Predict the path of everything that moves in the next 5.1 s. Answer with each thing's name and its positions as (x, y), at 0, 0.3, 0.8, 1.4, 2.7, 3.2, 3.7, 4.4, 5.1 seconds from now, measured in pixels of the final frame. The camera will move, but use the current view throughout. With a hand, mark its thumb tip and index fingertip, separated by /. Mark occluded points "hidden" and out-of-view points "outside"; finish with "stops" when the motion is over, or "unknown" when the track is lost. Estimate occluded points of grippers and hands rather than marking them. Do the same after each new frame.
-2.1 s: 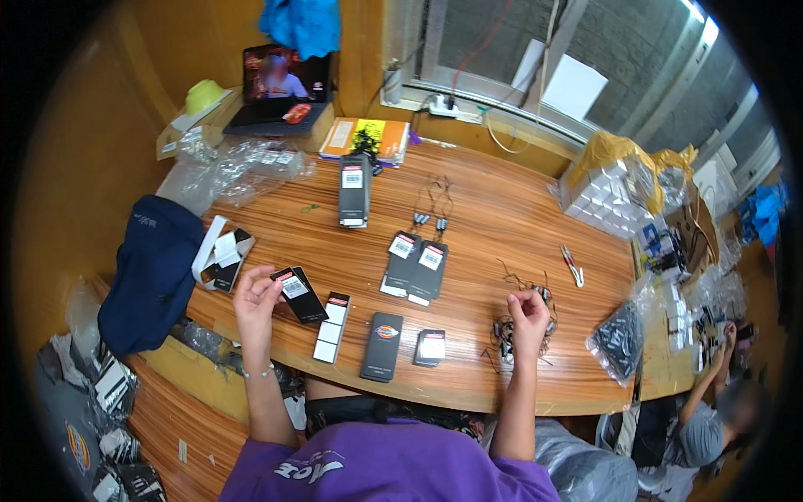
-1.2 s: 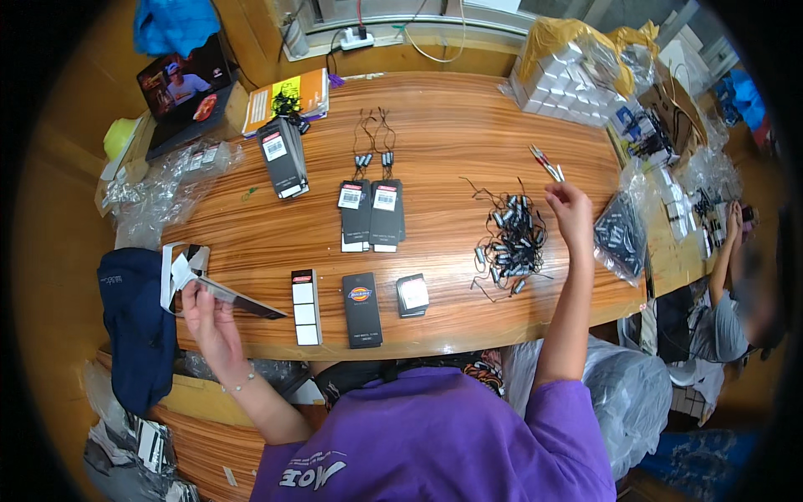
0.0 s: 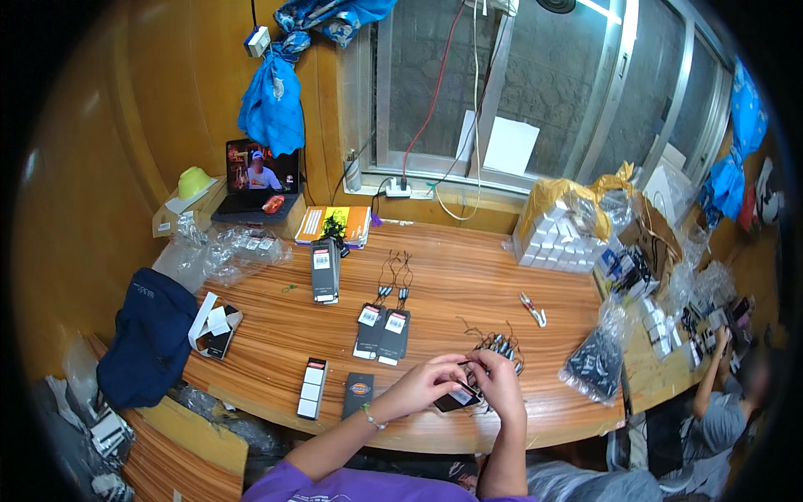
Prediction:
black hang tag with barcode label: (455, 398) (466, 392) (462, 375) (459, 387) (428, 332) (428, 334) (420, 338) (421, 346) (381, 394)
black string with seal fastener: hidden hidden hidden (470, 357) (435, 341) (435, 368) (446, 374) (444, 375) (398, 390)
left hand: (459, 387)/(461, 382) (475, 374)/(477, 372) (458, 359)/(460, 354) (464, 372)/(467, 364) (420, 339)/(422, 330) (419, 343)/(423, 332) (414, 344)/(419, 334) (416, 348)/(419, 342) (362, 383)/(359, 343)
right hand: (474, 365)/(471, 359) (484, 365)/(485, 357) (524, 349)/(521, 343) (475, 353)/(461, 356) (434, 342)/(439, 347) (434, 341)/(434, 351) (431, 342)/(430, 351) (428, 352)/(429, 345) (461, 337)/(457, 339)

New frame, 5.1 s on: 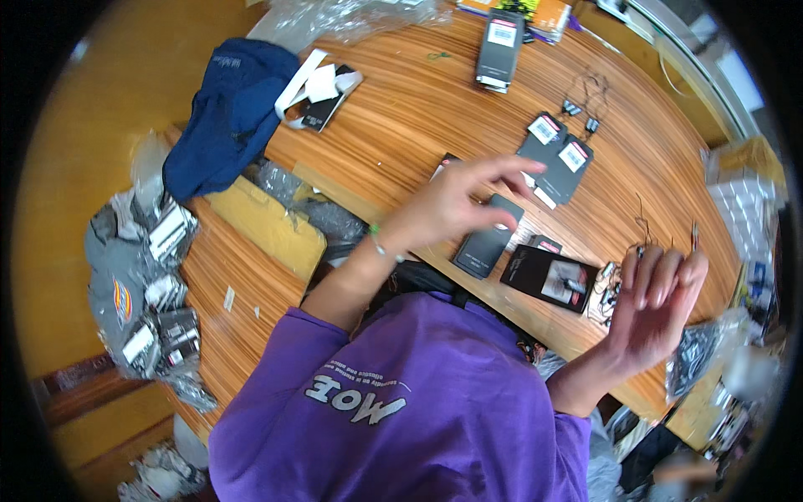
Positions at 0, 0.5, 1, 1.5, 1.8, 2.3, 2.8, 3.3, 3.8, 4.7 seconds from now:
black hang tag with barcode label: (550, 277) (568, 281) (598, 241) (583, 244) (592, 247) (612, 240) (601, 209) (607, 193) (585, 189) (626, 185)
narrow white label tag: (445, 164) (435, 193) (568, 221) (609, 215) (607, 157) (605, 184) (601, 209) (597, 232) (636, 239) (654, 193)
black string with seal fastener: (575, 286) (607, 286) hidden hidden hidden (653, 229) (656, 212) (648, 214) (648, 214) (610, 174)
left hand: (518, 228)/(539, 171) (441, 178)/(450, 141) (569, 208)/(579, 184) (600, 225)/(615, 212) (616, 234)/(637, 231) (600, 206)/(617, 203) (619, 228)/(618, 203) (605, 193)/(606, 180) (597, 208)/(602, 170) (589, 177)/(610, 160)
right hand: (694, 289)/(683, 279) (627, 269)/(634, 252) (601, 215)/(614, 210) (622, 219)/(638, 204) (647, 225)/(638, 217) (713, 236)/(703, 229) (716, 229)/(708, 221) (693, 212)/(684, 209) (700, 217)/(691, 211) (686, 206)/(698, 195)

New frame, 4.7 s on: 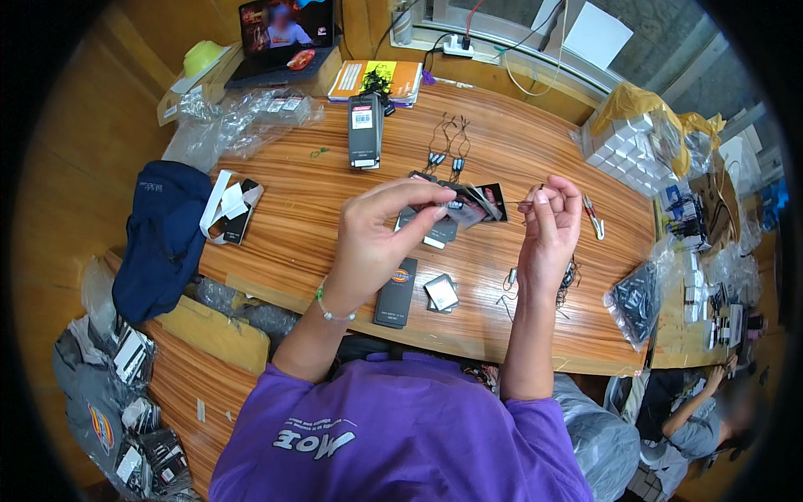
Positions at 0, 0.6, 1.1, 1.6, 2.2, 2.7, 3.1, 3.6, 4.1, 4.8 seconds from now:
black hang tag with barcode label: (474, 206) (454, 229) (469, 259) (457, 249) (453, 236) (419, 211) (416, 199) stops
narrow white label tag: (493, 201) hidden hidden hidden hidden (413, 248) (405, 232) stops
black string with seal fastener: (457, 205) (465, 215) (468, 219) (470, 212) (466, 184) (464, 144) (439, 154) stops
left hand: (435, 215)/(444, 196) (455, 212)/(457, 196) (459, 214)/(461, 207) (466, 202)/(472, 198) (462, 176)/(463, 174) (428, 187)/(433, 167) (420, 178)/(425, 165) (411, 205)/(407, 175) (391, 282)/(388, 256) (389, 280)/(384, 255)
right hand: (540, 193)/(549, 179) (476, 230)/(485, 208) (479, 225)/(487, 208) (477, 215)/(488, 200) (461, 202)/(451, 208) (476, 119)/(466, 129) (475, 68)/(470, 79) (455, 103)/(466, 101) (449, 301)/(443, 274) (455, 287)/(458, 274)

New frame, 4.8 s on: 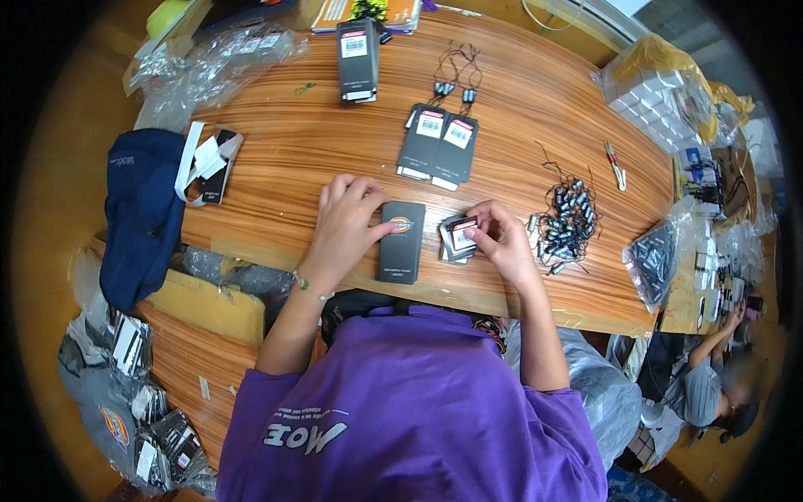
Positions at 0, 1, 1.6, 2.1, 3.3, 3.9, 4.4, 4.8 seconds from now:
black hang tag with logo: (400, 241) (455, 252) (499, 225) (498, 233) (499, 186) (513, 176) (518, 183) (510, 201)
small barcode tag: (463, 233) (459, 239) (508, 224) (508, 228) (509, 177) hidden hidden hidden
black string with seal fastener: hidden (540, 222) (524, 205) (508, 193) hidden (518, 214) (523, 216) (524, 192)
left hand: (394, 228)/(386, 199) (445, 231)/(450, 211) (499, 210)/(504, 201) (495, 212)/(503, 205) (495, 174)/(497, 160) (506, 188)/(506, 178) (513, 198)/(511, 187) (510, 198)/(513, 186)
right hand: (468, 233)/(472, 219) (539, 217)/(547, 219) (580, 208)/(575, 197) (537, 205)/(516, 207) (521, 188)/(525, 185) (519, 185)/(519, 187) (521, 191)/(528, 193) (524, 197)/(527, 189)

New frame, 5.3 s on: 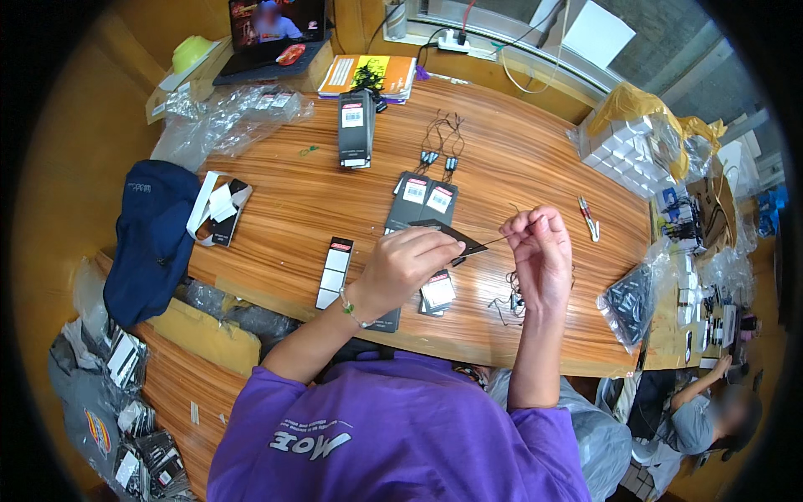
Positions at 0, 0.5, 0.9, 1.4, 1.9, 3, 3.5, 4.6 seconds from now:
black hang tag with logo: (452, 240) (469, 283) (443, 275) (467, 265) (437, 273) (437, 249) (441, 246) (448, 271)
narrow white label tag: (334, 272) (335, 275) (350, 268) (423, 255) (440, 250) (417, 245) hidden hidden
black string with seal fastener: (497, 240) (482, 276) hidden hidden hidden (462, 230) (473, 226) (441, 234)
left hand: (450, 260)/(459, 247) (336, 264)/(340, 234) (345, 249)/(347, 234) (424, 260)/(427, 242) (432, 260)/(442, 248) (404, 239)/(411, 246) (436, 242)/(429, 228) (431, 231)/(437, 219)
right hand: (544, 219)/(533, 217) (513, 248)/(511, 228) (461, 260)/(469, 243) (452, 258)/(459, 232) (455, 249)/(461, 222) (535, 207)/(534, 204) (525, 212)/(521, 208) (458, 237)/(466, 226)

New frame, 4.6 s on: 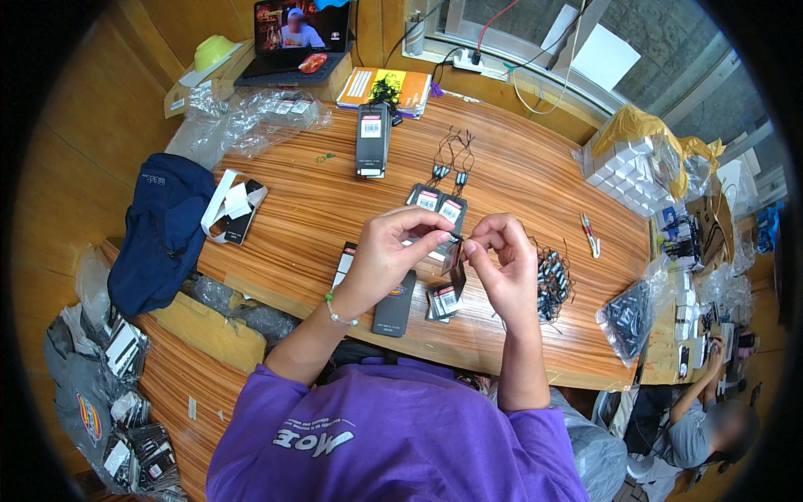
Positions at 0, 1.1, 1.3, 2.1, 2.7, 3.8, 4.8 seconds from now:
black hang tag with logo: (458, 276) (441, 278) (448, 261) (440, 244) (448, 222) stops
black hang tag with logo: (393, 304) (393, 304) (393, 304) (393, 304) (393, 304) (394, 300) (415, 299)
narrow white label tag: hidden hidden hidden (421, 278) (434, 253) stops
small barcode tag: hidden hidden (453, 259) (448, 232) (451, 208) stops
small barcode tag: (444, 300) (444, 300) (444, 300) (444, 300) (444, 300) (444, 299) (418, 290)
black string with seal fastener: (455, 238) (450, 261) (460, 223) (495, 192) (476, 165) (459, 178) (459, 178)
left hand: (443, 238)/(449, 227) (444, 254)/(450, 248) (448, 222)/(445, 196) (451, 227)/(456, 210) (453, 202)/(453, 191) (395, 294)/(386, 262) (405, 288)/(403, 270)
right hand: (468, 245)/(476, 234) (455, 256)/(455, 251) (462, 226)/(451, 245) (545, 154)/(533, 159) (506, 95)/(494, 99) (446, 287)/(448, 273) (489, 262)/(491, 256)

